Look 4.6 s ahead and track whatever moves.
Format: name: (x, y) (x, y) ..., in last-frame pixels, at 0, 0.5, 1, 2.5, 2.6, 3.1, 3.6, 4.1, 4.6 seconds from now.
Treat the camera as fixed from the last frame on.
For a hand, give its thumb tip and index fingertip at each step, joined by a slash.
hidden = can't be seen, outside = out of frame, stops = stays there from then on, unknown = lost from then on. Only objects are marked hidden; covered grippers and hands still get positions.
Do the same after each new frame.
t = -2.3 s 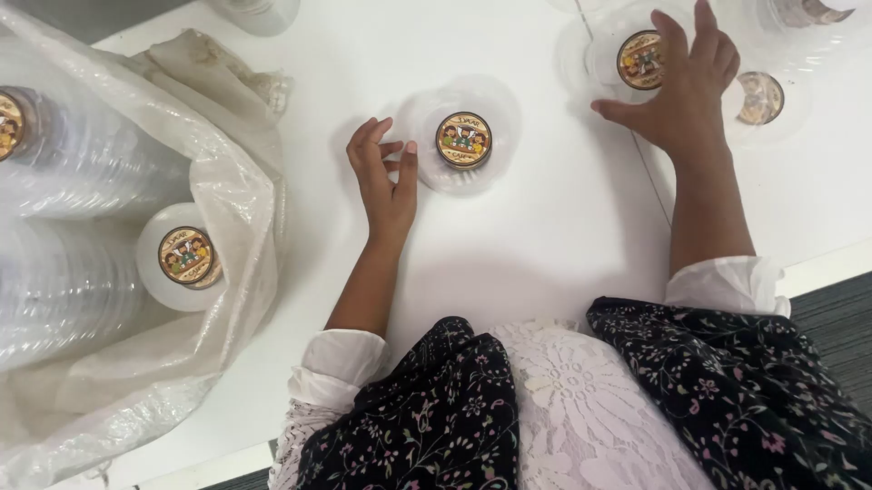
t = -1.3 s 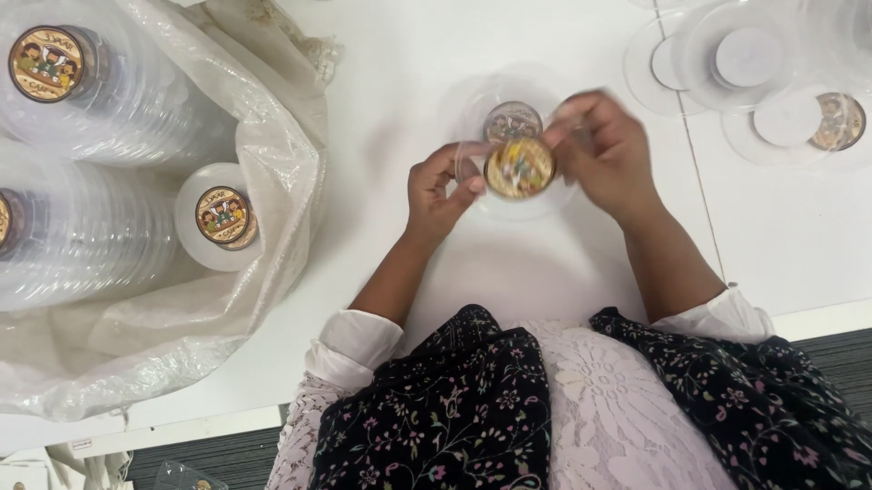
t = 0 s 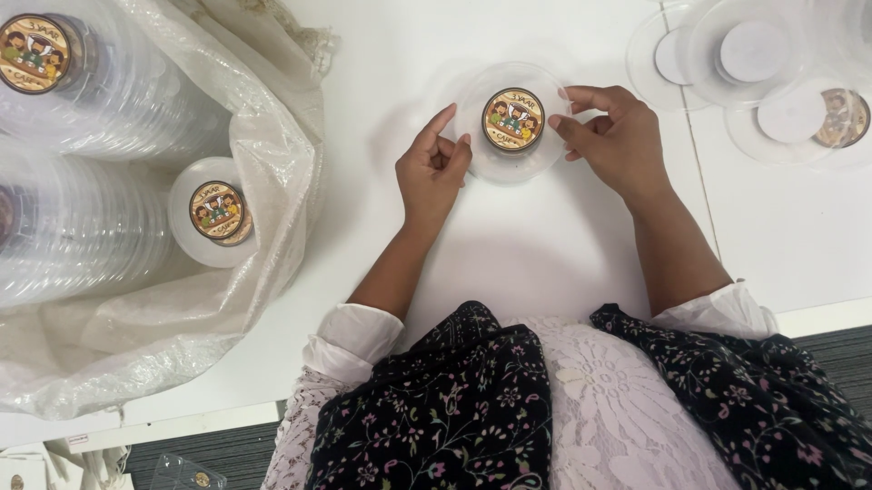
clear lid with cartoon sticker: (753, 52) (753, 52) (753, 52) (747, 37) (743, 25) (476, 113) (526, 171) (522, 161) (514, 121)
left hand: (468, 141)/(454, 107) (471, 139)/(458, 110) (472, 138)/(458, 110) (447, 131)/(444, 111) (448, 132)/(445, 111) (446, 134)/(443, 123) (499, 174)/(498, 157) (476, 139)/(479, 111) (465, 100)/(469, 82)
right hand: (553, 121)/(565, 97) (556, 117)/(565, 97) (558, 114)/(562, 95) (758, 40)/(759, 30) (765, 17)/(766, 28) (536, 142)/(538, 97) (552, 152)/(551, 102) (560, 132)/(554, 86) (560, 105)/(564, 91)

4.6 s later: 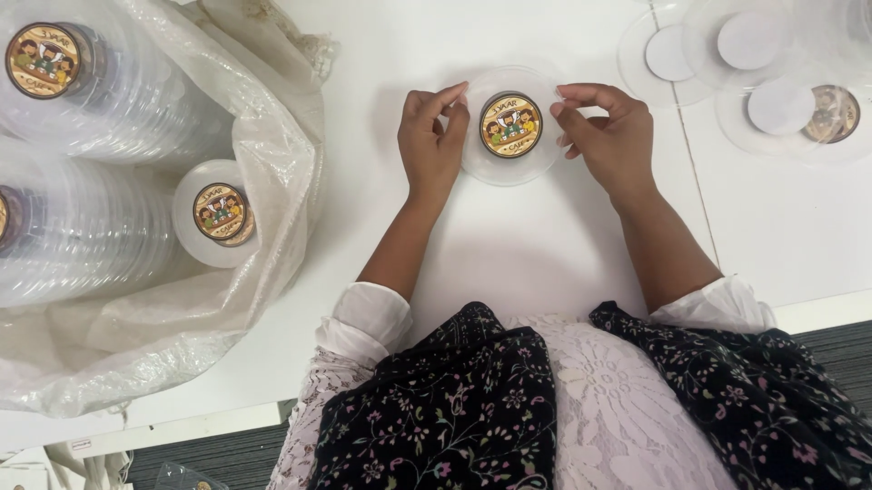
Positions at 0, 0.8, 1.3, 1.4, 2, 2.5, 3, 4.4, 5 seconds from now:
clear lid with cartoon sticker: (749, 41) (749, 41) (749, 41) (749, 41) (749, 41) (749, 41) (750, 29) (501, 102) (513, 115)
left hand: (462, 103)/(466, 85) (467, 91)/(470, 75) (466, 93)/(471, 77) (467, 94)/(472, 78) (465, 92)/(473, 79) (451, 86)/(464, 78) (420, 91)/(438, 79) (462, 85)/(456, 54) (475, 75)/(485, 57)
right hand: (557, 108)/(560, 93) (553, 108)/(558, 91) (550, 112)/(555, 87) (550, 113)/(553, 86) (556, 109)/(557, 85) (605, 78)/(619, 50) (708, 79)/(708, 73) (563, 124)/(567, 82) (566, 117)/(573, 98)

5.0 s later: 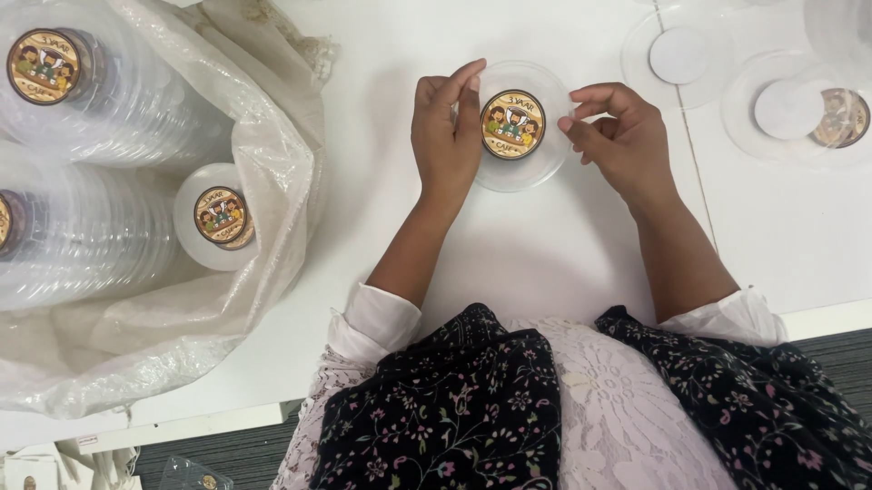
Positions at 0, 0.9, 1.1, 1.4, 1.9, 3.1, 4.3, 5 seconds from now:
clear lid with cartoon sticker: (679, 56) (679, 56) (679, 56) (679, 56) (679, 56) (692, 42) (523, 152) (510, 112)
left hand: (474, 83)/(485, 64) (480, 100)/(478, 72) (476, 96)/(483, 79) (469, 94)/(480, 78) (464, 102)/(484, 78) (409, 101)/(430, 84) (490, 135)/(482, 96) (470, 135)/(450, 93)
right hand: (565, 124)/(573, 105) (558, 114)/(563, 98) (560, 109)/(561, 96) (559, 106)/(558, 90) (563, 113)/(548, 80) (683, 66)/(682, 59) (537, 184)/(530, 132) (563, 102)/(570, 76)

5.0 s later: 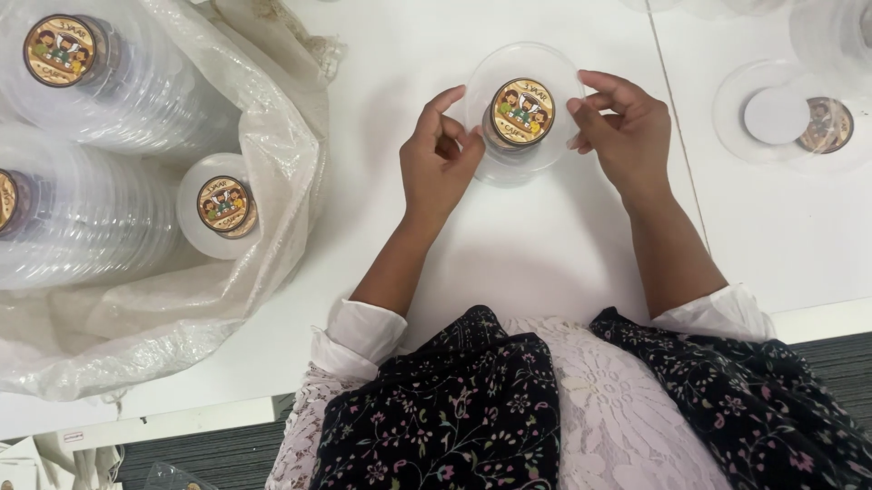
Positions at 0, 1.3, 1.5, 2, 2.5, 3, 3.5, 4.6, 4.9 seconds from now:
clear lid with cartoon sticker: hidden hidden hidden hidden outside (497, 110) (525, 117) stops
left hand: (480, 134)/(462, 91) (471, 147)/(462, 112) (472, 146)/(461, 111) (448, 123)/(441, 108) (439, 132)/(442, 123) (457, 133)/(454, 107) (477, 124)/(469, 89) (483, 117)/(479, 86) (484, 119)/(478, 86)
right hand: (574, 105)/(581, 80) (566, 109)/(560, 78) (565, 110)/(559, 80) (600, 68)/(612, 33) (635, 28)/(642, 23) (575, 143)/(556, 147) (571, 121)/(584, 85) (574, 120)/(579, 92) (572, 121)/(578, 89)

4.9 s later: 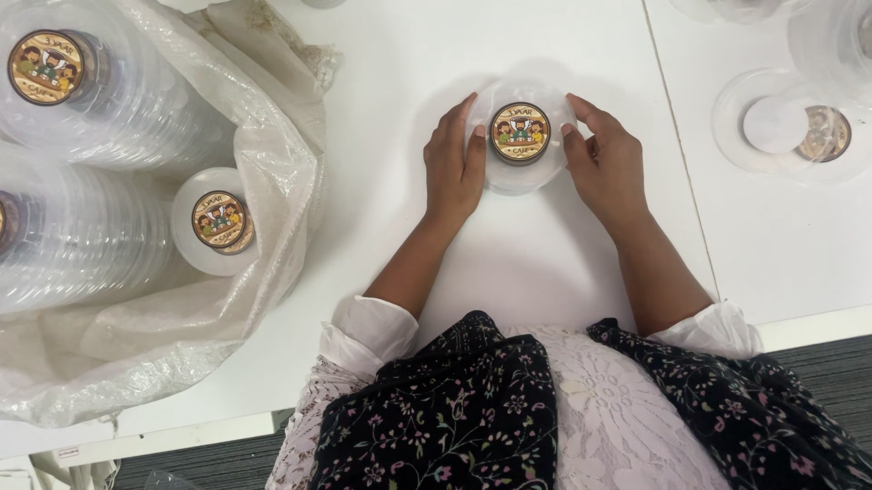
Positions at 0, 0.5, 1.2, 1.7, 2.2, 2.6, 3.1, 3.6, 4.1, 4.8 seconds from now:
clear lid with cartoon sticker: (775, 124) (766, 115) (642, 118) (717, 67) (520, 157) (500, 130) (537, 125) (529, 123) stops
left hand: (479, 128)/(472, 96) (456, 125)/(448, 93) (458, 122)/(459, 100) (456, 127)/(456, 107) (447, 138)/(468, 141) (440, 132)/(434, 138) (476, 135)/(474, 156) (475, 127)/(459, 164) (473, 127)/(463, 113) (470, 125)/(470, 100)
right hand: (566, 130)/(571, 98) (682, 130)/(780, 81) (592, 165)/(659, 79) (808, 68)/(760, 60) (558, 127)/(548, 90) (529, 170)/(518, 119) (580, 111)/(598, 70) (572, 113)/(581, 91) (571, 113)/(573, 93) (572, 109)/(564, 87)

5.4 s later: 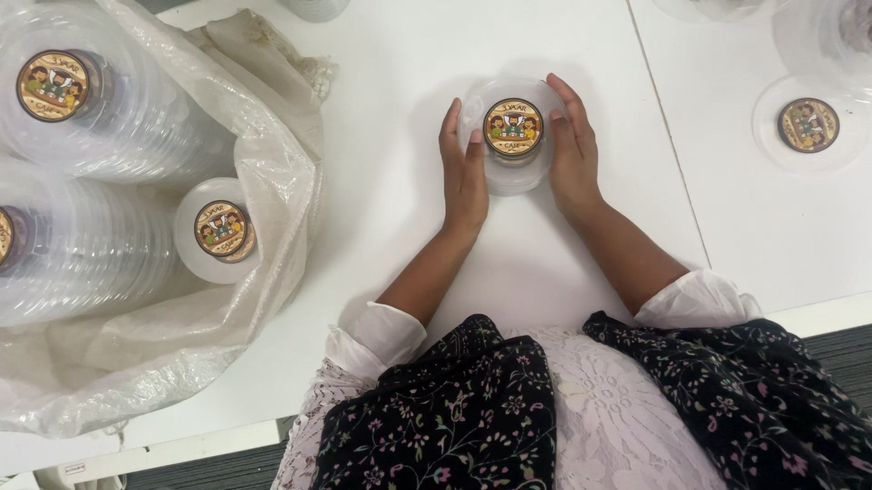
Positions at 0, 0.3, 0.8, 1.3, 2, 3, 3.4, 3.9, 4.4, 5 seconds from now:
stack of clear plastic lids: (512, 133) (511, 136) (492, 146) (493, 147) (491, 150) (333, 134) (346, 148) stops
clear lid with cartoon sticker: (512, 127) (511, 131) (492, 141) (493, 143) (491, 145) (331, 128) (344, 143) stops
left hand: (474, 133)/(456, 103) (479, 141)/(461, 104) (461, 158)/(441, 117) (467, 158)/(448, 116) (459, 159)/(441, 109) (299, 152)/(279, 118) (315, 165)/(306, 139) (319, 163)/(313, 143) (379, 196)/(272, 166) (412, 202)/(314, 139)
right hand: (557, 115)/(547, 80) (554, 122)/(543, 84) (534, 130)/(532, 96) (531, 135)/(528, 104) (528, 141)/(519, 90) (358, 111)/(332, 68) (362, 127)/(341, 91) (366, 128)/(378, 73) (438, 201)/(411, 81) (422, 187)/(402, 92)

